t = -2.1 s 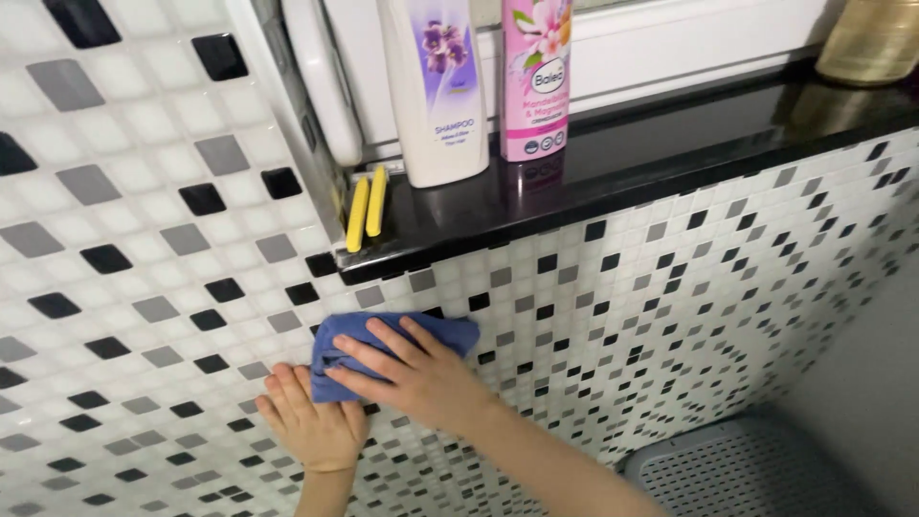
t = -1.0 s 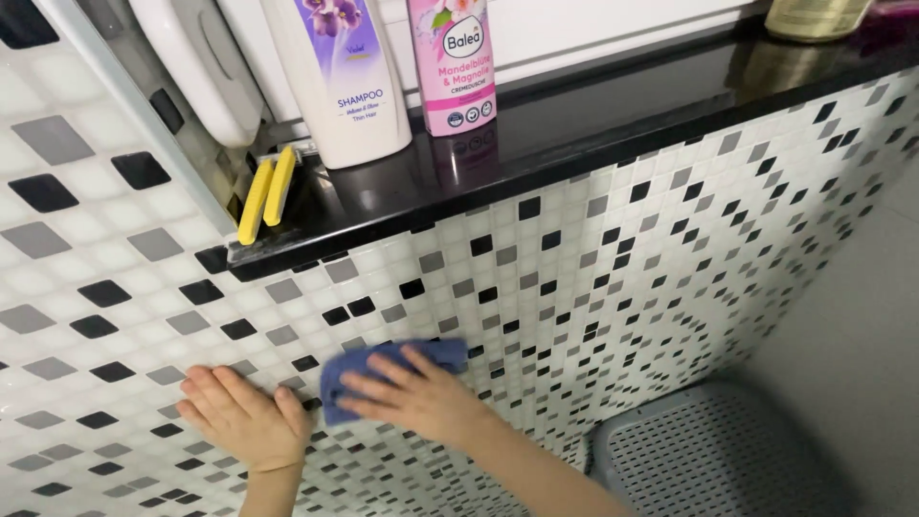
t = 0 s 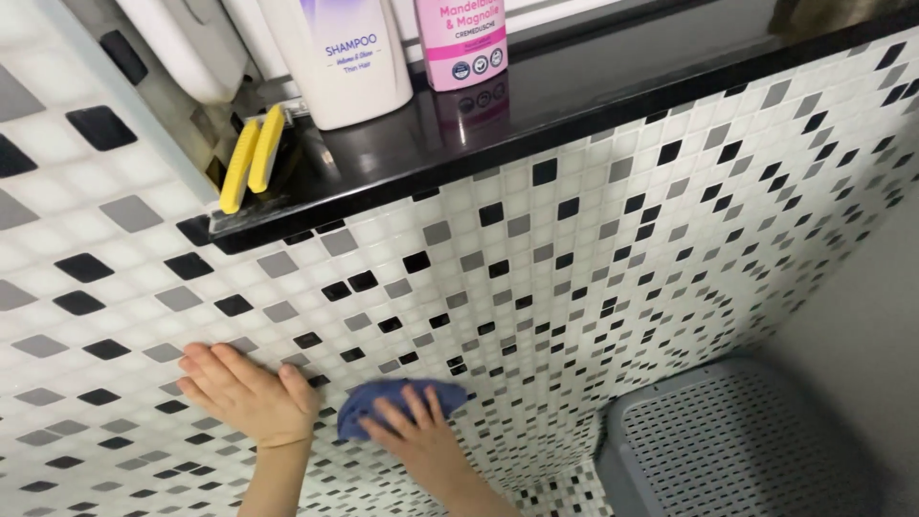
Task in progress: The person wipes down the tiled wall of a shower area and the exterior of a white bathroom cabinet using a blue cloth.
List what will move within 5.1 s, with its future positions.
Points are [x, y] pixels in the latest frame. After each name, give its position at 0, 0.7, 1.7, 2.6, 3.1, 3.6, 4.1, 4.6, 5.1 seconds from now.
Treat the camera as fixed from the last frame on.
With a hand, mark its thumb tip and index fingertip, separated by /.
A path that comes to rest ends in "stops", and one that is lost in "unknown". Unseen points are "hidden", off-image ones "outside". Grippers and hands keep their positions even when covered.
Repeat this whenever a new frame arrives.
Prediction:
blue cleaning cloth: [395, 402] [707, 287] [776, 239] [790, 190] [322, 316] [860, 85] [563, 235] [826, 187] [469, 292]
left hand: [279, 368]/[213, 349] [280, 374]/[206, 355] [280, 371]/[210, 353] [286, 367]/[222, 346] [296, 365]/[237, 341] [293, 370]/[224, 350] stops
right hand: [421, 441]/[369, 413] [691, 295]/[737, 278] [753, 265]/[803, 229] [769, 194]/[834, 180] [324, 377]/[277, 336] [833, 102]/[910, 60] [555, 259]/[559, 248] [796, 206]/[851, 195] [452, 321]/[474, 303]

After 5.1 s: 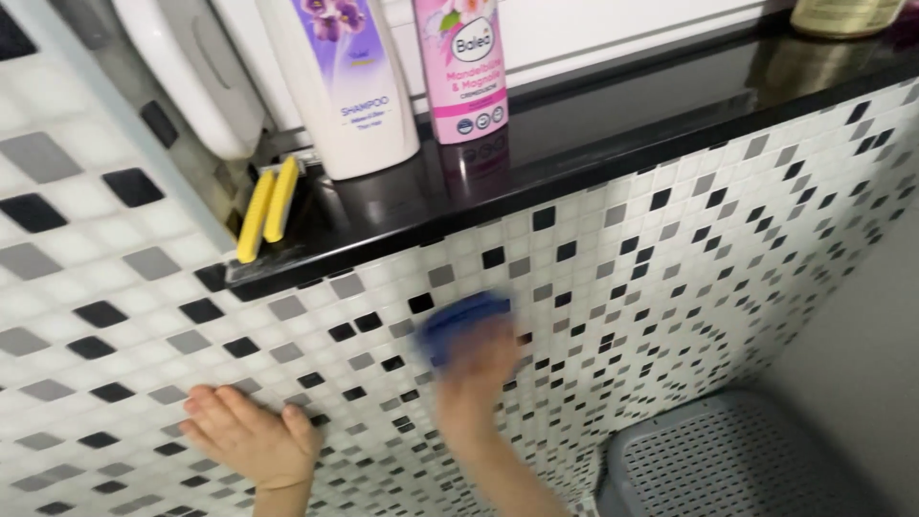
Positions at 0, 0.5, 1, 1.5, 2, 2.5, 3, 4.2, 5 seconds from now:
blue cleaning cloth: [462, 325] [681, 261] [368, 336] [725, 254] [383, 406] [754, 261] [412, 429] [409, 423] [565, 315]
left hand: [286, 409]/[219, 391] [285, 409]/[222, 385] [282, 408]/[227, 382] [283, 408]/[224, 384] [283, 408]/[227, 382] [283, 411]/[223, 388] [282, 410]/[223, 382] [297, 402]/[236, 375] [294, 399]/[234, 372]
right hand: [446, 353]/[467, 336] [660, 280]/[687, 246] [388, 365]/[361, 340] [701, 265]/[757, 243] [394, 438]/[353, 421] [734, 270]/[789, 259] [433, 469]/[381, 440] [453, 401]/[444, 412] [551, 343]/[599, 314]

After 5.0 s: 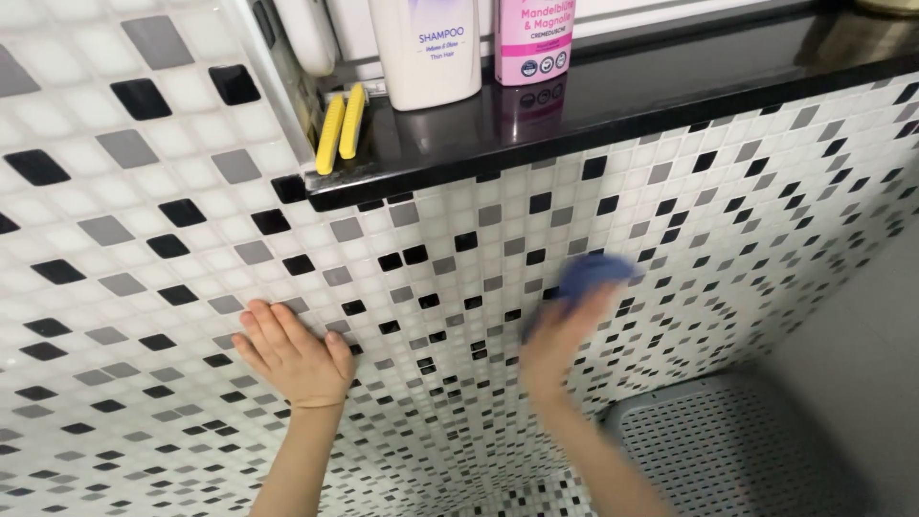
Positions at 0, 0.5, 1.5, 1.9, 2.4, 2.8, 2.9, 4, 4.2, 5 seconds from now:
blue cleaning cloth: [582, 283] [646, 256] [570, 227] [885, 152] [374, 284] [161, 378] [127, 403] hidden hidden hidden
left hand: [328, 337]/[276, 307] [323, 346]/[270, 319] [328, 346]/[275, 316] [323, 351]/[268, 322] [309, 369]/[276, 324] [33, 516]/outside outside unknown
right hand: [566, 308]/[615, 284] [634, 279]/[652, 245] [558, 257]/[555, 229] [863, 167]/outside [359, 323]/[358, 287] [190, 414]/[103, 399] [156, 442]/[77, 418] unknown

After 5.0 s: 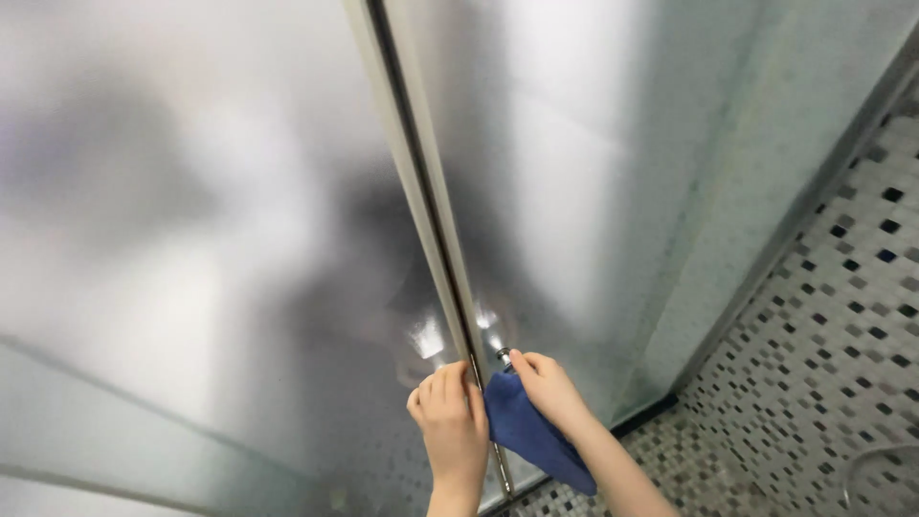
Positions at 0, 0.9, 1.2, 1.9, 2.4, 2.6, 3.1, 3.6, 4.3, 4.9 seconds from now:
blue cleaning cloth: [528, 428] [503, 375] [537, 358] [620, 315] [638, 315] [639, 319] [554, 348] [553, 237] [540, 172] [520, 113]
frosted glass sliding shower door: [273, 273] [280, 302] [233, 336] [142, 363] [117, 370] [113, 370] [128, 357] hidden hidden hidden
frosted glass sliding shower door: [574, 201] [573, 201] [628, 201] [691, 207] [702, 211] [703, 214] [714, 226] stops
left hand: [468, 382]/[468, 366] [443, 357]/[442, 354] [408, 377]/[405, 375] [343, 413]/[340, 406] [331, 425]/[333, 413] [327, 430]/[329, 416] [482, 331]/[480, 324] [538, 203]/[537, 205] [534, 142]/[534, 144] [517, 97]/[525, 95]
right hand: [513, 352]/[511, 376] [486, 325]/[497, 347] [525, 305]/[533, 325] [619, 261]/[619, 275] [640, 257]/[644, 276] [644, 259]/[648, 276] [561, 313]/[559, 318] [570, 212]/[565, 211] [550, 179]/[558, 173] [560, 124]/[558, 114]

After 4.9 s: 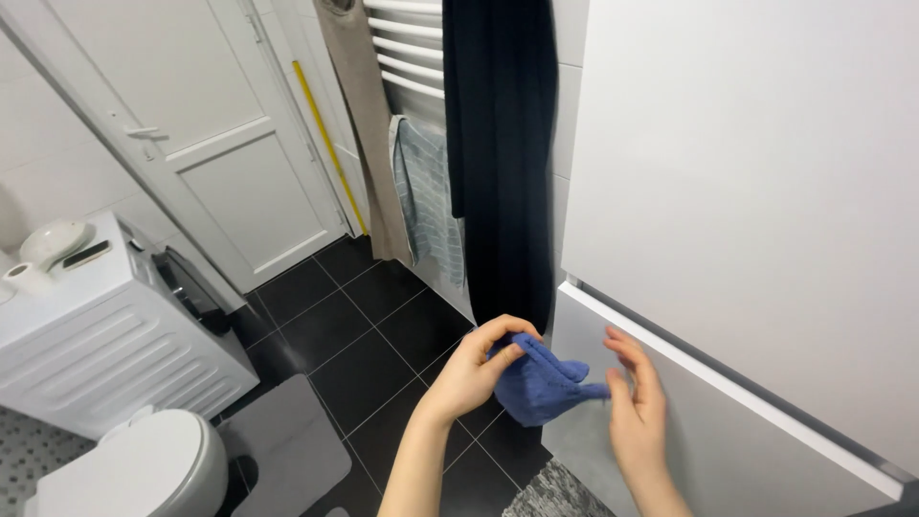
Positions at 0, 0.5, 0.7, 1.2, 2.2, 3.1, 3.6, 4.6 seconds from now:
blue cleaning cloth: [540, 385] [494, 321] [507, 324] [495, 318] [462, 302] [463, 381] [472, 368] [547, 378]
left hand: [524, 343]/[540, 340] [482, 263]/[492, 254] [497, 266]/[507, 254] [491, 247]/[506, 257] [405, 169]/[415, 175] [494, 321]/[488, 324] [483, 310]/[499, 326] [509, 339]/[509, 334]
right hand: [609, 373]/[598, 348] [524, 312]/[519, 306] [536, 289]/[531, 290] [535, 308]/[536, 307] [639, 418]/[630, 406] [513, 331]/[525, 328] [518, 342]/[527, 336] [627, 365]/[649, 358]

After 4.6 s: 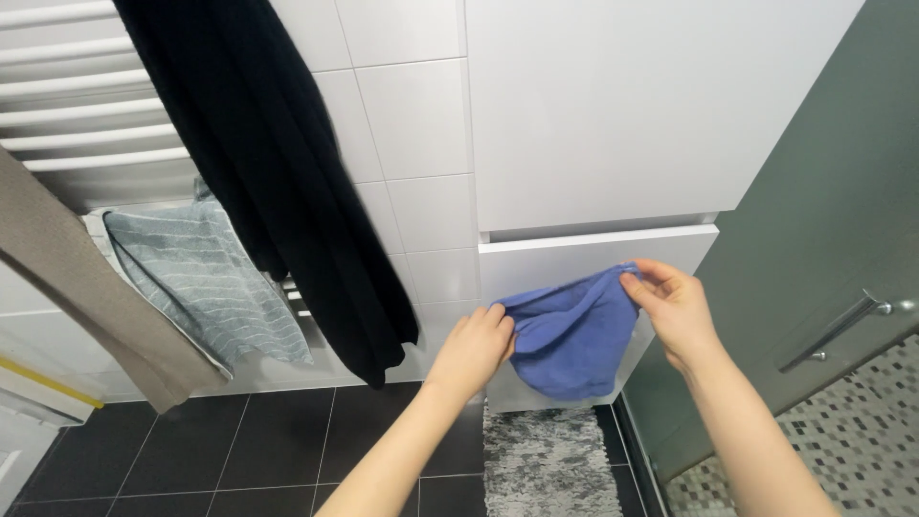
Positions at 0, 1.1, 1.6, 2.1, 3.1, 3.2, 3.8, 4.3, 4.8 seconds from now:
blue cleaning cloth: [572, 336] [594, 353] [611, 389] [570, 349] [564, 380] [563, 383] [574, 389] [560, 428] [573, 389]
left hand: [514, 339]/[505, 337] [517, 342]/[502, 329] [483, 362]/[499, 361] [499, 312]/[500, 313] [548, 337]/[553, 323] [553, 341]/[550, 321] [550, 370]/[536, 363] [549, 430]/[528, 418] [542, 370]/[523, 365]
right hand: [619, 277]/[621, 262] [670, 302]/[663, 291] [676, 300]/[667, 290] [652, 290]/[648, 286] [581, 341]/[582, 334] [583, 342]/[584, 336] [578, 348]/[578, 348] [579, 374]/[581, 372] [597, 363]/[600, 359]

